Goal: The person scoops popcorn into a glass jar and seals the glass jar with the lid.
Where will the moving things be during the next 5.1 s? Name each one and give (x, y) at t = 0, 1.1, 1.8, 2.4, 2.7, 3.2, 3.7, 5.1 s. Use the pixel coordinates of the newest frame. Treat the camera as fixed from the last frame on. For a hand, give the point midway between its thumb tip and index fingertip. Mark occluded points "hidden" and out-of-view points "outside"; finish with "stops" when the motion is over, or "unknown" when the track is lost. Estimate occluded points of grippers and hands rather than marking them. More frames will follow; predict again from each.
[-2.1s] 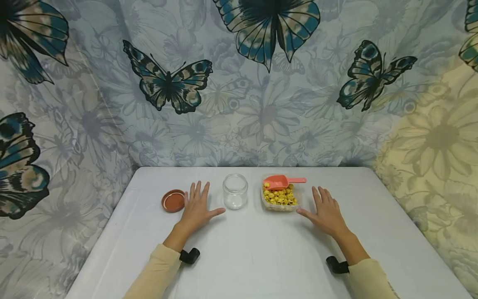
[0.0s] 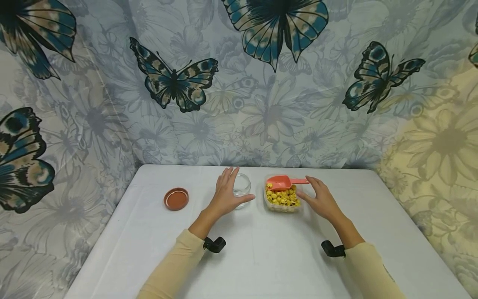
pink plastic scoop: (284, 182) (284, 182) (284, 182) (284, 182) (284, 182) (284, 182) (288, 179) (297, 193)
left hand: (252, 181) (274, 184) (282, 190) (282, 192) (280, 194) (278, 195) (278, 195) (283, 196)
right hand: (309, 185) (310, 182) (313, 180) (312, 177) (313, 178) (314, 179) (318, 170) (324, 180)

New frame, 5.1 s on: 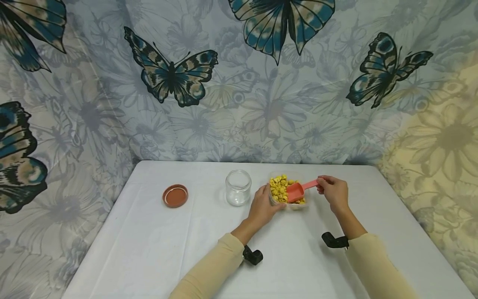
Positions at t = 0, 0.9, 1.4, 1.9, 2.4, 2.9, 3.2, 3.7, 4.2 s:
right hand: (327, 177) (323, 183) (320, 182) (325, 183) (325, 183) (333, 185) (335, 183) stops

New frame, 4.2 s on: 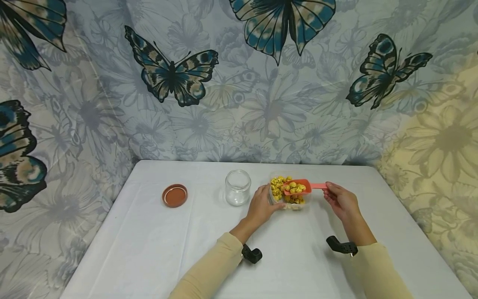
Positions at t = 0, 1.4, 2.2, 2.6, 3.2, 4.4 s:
pink plastic scoop: (302, 187) (304, 184) (304, 182) (303, 180) (299, 174) (285, 166)
left hand: (284, 193) (286, 192) (287, 187) (286, 183) (279, 178) (257, 169)
right hand: (335, 183) (337, 180) (338, 178) (337, 175) (331, 168) (316, 158)

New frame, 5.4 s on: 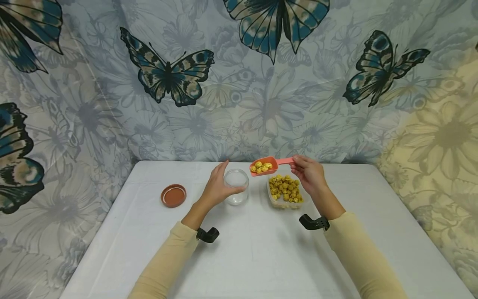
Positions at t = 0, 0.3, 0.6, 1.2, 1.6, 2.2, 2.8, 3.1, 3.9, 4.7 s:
pink plastic scoop: (269, 165) (266, 166) (264, 167) (262, 168) (261, 168) (260, 168) (256, 165) stops
right hand: (301, 156) (297, 157) (294, 157) (293, 158) (292, 158) (291, 155) (282, 149) stops

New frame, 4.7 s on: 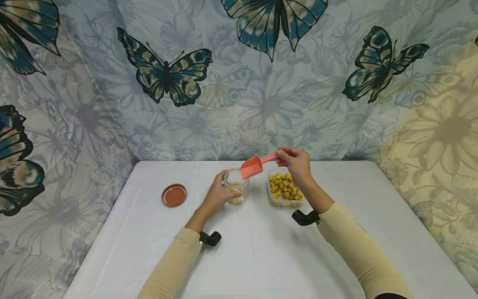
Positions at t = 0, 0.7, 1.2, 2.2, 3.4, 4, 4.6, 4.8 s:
pink plastic scoop: (255, 165) (261, 162) (270, 157) (290, 157) (303, 169) (304, 171) (304, 172) (301, 173)
left hand: (241, 181) (242, 177) (245, 172) (259, 171) (277, 182) (282, 188) stops
right hand: (284, 149) (292, 148) (303, 144) (324, 145) (336, 158) (336, 160) (329, 159) (322, 160)

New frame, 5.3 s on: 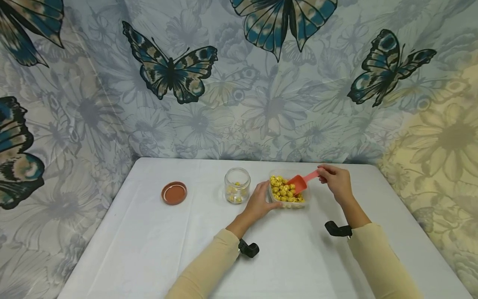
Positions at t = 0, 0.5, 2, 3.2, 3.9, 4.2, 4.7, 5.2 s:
right hand: (325, 167) (325, 180) (328, 183) (329, 181) (331, 180) (332, 179) (334, 177) (335, 174)

